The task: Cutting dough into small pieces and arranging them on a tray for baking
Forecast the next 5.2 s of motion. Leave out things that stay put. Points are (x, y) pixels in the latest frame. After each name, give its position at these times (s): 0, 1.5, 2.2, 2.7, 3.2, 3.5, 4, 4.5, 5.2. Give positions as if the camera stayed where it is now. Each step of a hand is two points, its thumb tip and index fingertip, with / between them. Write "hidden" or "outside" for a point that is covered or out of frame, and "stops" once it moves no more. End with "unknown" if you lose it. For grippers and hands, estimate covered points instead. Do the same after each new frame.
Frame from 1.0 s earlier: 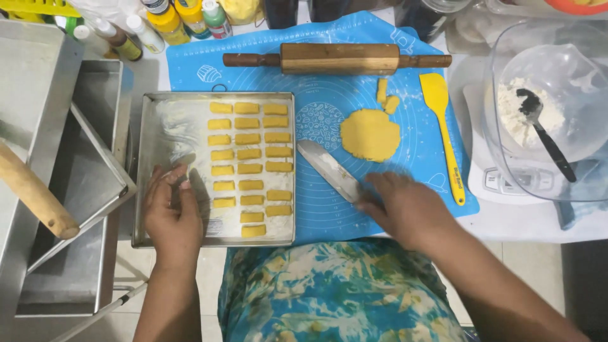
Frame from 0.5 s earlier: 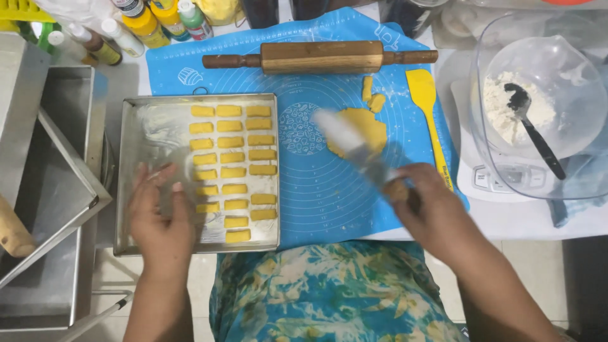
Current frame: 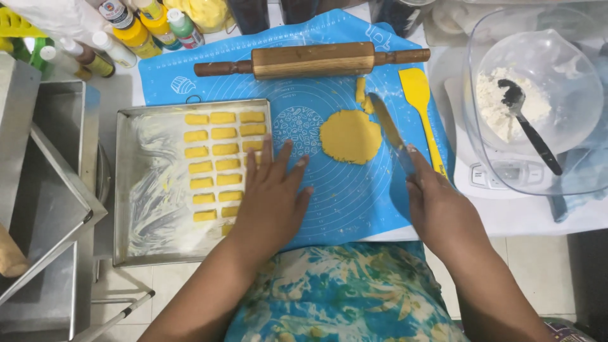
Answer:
wooden-handled knife: (397, 144) (403, 146) (405, 158) (405, 158) (392, 136) (377, 126) stops
small yellow dough scrap: (368, 105) (399, 93) (401, 94) (369, 118) (370, 119) (370, 119) hidden hidden hidden
small yellow dough strip: (360, 89) (375, 80) (373, 81) (373, 81) (375, 78) stops
left hand: (309, 188)/(305, 159) (322, 178)/(318, 144) (341, 160)/(321, 118) (325, 186)/(307, 144) (326, 191)/(308, 151) (325, 197)/(308, 154) stops
right hand: (411, 188)/(412, 150) (413, 174)/(422, 145) (414, 103)/(407, 88) (377, 121)/(377, 117) (408, 162)/(416, 138) (382, 139)/(378, 109) (369, 125)/(372, 102) (379, 113)/(376, 90) (331, 144)/(343, 105)

